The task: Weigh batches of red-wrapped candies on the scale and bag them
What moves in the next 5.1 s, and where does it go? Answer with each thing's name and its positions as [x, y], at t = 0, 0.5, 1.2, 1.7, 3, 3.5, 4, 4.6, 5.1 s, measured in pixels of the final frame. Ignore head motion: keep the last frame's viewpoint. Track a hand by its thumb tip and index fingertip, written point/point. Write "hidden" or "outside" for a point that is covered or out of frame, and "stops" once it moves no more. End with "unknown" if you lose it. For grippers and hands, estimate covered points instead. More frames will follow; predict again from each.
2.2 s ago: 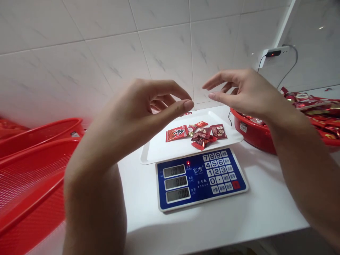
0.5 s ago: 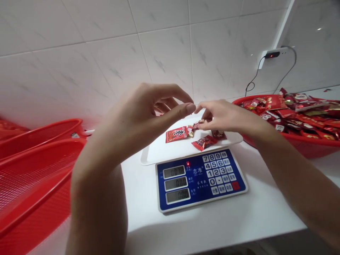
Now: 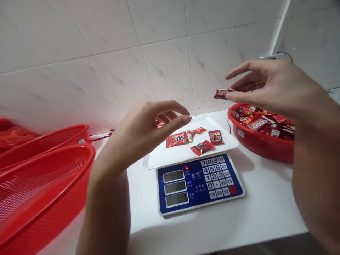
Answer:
small dark red candy: [224, 94] [263, 95] hidden hidden hidden hidden hidden hidden hidden
bunch of red-wrapped candies: [194, 140] [194, 140] [208, 137] [205, 134] hidden hidden hidden hidden hidden
bunch of red and gold candies: hidden hidden hidden hidden [263, 89] [187, 130] [184, 139] stops
small red and white candy: hidden hidden hidden hidden hidden hidden hidden [168, 125] [174, 132]
dark red patterned candy: hidden hidden hidden hidden [266, 72] [187, 110] [215, 107] [212, 95] [195, 117]
red candy packet with black lettering: hidden hidden hidden hidden hidden hidden [230, 132] [231, 124] [218, 134]
left hand: [191, 120]/[190, 121] [193, 122]/[191, 123] [217, 149]/[205, 124] [214, 138]/[211, 132] unknown
right hand: [223, 96]/[223, 82] [257, 97]/[261, 86] [231, 129]/[221, 125] [228, 126]/[215, 119] [249, 93]/[253, 89] [183, 121]/[184, 119] [208, 114]/[209, 112] [197, 109]/[205, 107] [185, 131]/[190, 125]

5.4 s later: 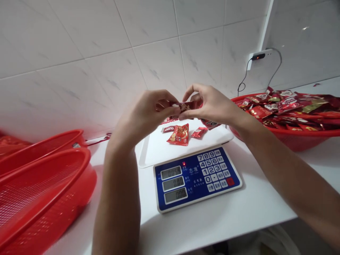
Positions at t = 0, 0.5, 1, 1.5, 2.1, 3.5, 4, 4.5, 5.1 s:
bunch of red and gold candies: [180, 135] [180, 135] [180, 135] [180, 135] [180, 135] [180, 135] [180, 135] [180, 135] [190, 130]
dark red patterned candy: [183, 108] [163, 140] [163, 140] [163, 140] [163, 140] [163, 140] [163, 140] hidden hidden
red candy packet with black lettering: [211, 123] [200, 111] [193, 107] [193, 109] [162, 120] [193, 133] [193, 133] [193, 133] hidden
small red candy: [199, 133] [199, 133] [199, 133] [199, 133] [199, 133] [206, 120] [207, 118] hidden hidden
left hand: [175, 110]/[176, 110] [163, 124]/[156, 123] [189, 109]/[182, 121] [193, 111]/[184, 121] [159, 120]/[152, 129] [173, 107]/[170, 112] [176, 109]/[172, 114] unknown
right hand: [175, 117]/[184, 103] [188, 99]/[186, 88] [189, 94]/[183, 77] [186, 95]/[180, 80] [187, 128]/[185, 120] [207, 123]/[204, 121] [205, 117]/[202, 116] [253, 81]/[254, 72] [198, 133]/[189, 122]

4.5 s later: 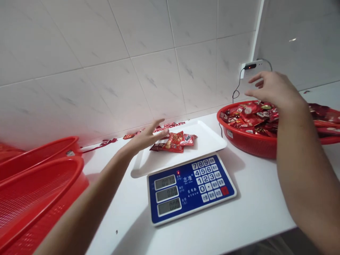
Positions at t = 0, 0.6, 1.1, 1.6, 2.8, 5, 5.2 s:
bunch of red and gold candies: [174, 142] [185, 139] [180, 136] [175, 124] [133, 123] hidden hidden
right hand: [244, 91]/[245, 83] [193, 142]/[184, 129] [198, 138]/[191, 127] [193, 135]/[186, 122] [179, 112]/[175, 110] [273, 134]/[254, 121] [274, 127]/[257, 117]

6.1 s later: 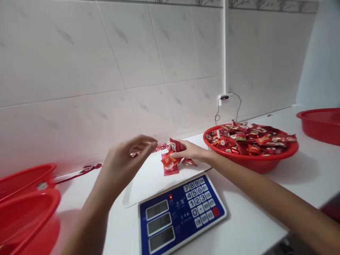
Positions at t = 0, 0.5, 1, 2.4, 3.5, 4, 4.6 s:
bunch of red and orange candies: [174, 156] [170, 171] stops
red candy with white label: [177, 146] [181, 135] [179, 137] [154, 158] [160, 163] stops
shiny red candy with gold lettering: hidden hidden hidden hidden hidden [164, 154] [156, 146]
left hand: [159, 145]/[157, 148] [151, 146]/[149, 148] [157, 148]/[156, 150] [157, 160]/[156, 159] [161, 154]/[160, 150] [168, 158]/[158, 144] [159, 150]/[149, 137]
right hand: [169, 156]/[167, 149] [174, 151]/[171, 143] [168, 155]/[168, 146] [167, 154]/[168, 154] [166, 134]/[164, 138] [172, 134]/[164, 137] [172, 132]/[168, 132]

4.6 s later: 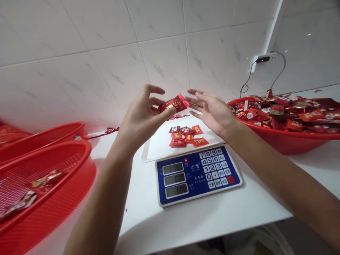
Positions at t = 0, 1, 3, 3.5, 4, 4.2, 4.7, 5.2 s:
bunch of red and orange candies: [186, 137] [186, 137] [186, 137] [186, 137] [186, 137] [192, 132] [195, 133] [206, 137]
shiny red candy with gold lettering: [174, 106] [165, 83] hidden hidden hidden hidden hidden hidden
left hand: [178, 110]/[166, 95] [170, 89]/[155, 80] [145, 74]/[145, 75] [152, 79]/[153, 79] [187, 116]/[180, 106] [196, 141]/[189, 118] [208, 138]/[198, 120] [212, 140]/[210, 128]
right hand: [193, 92]/[188, 92] [239, 84]/[231, 84] unknown

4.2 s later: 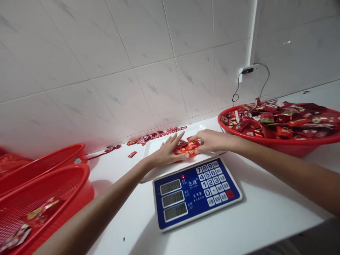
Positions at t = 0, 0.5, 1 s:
bunch of red and orange candies: [188, 147] [190, 148] [201, 152]
left hand: [191, 156]/[185, 133] [203, 153]/[193, 134] [207, 154]/[205, 141]
right hand: [196, 151]/[191, 149] [189, 154]/[179, 145] [202, 153]/[197, 157]

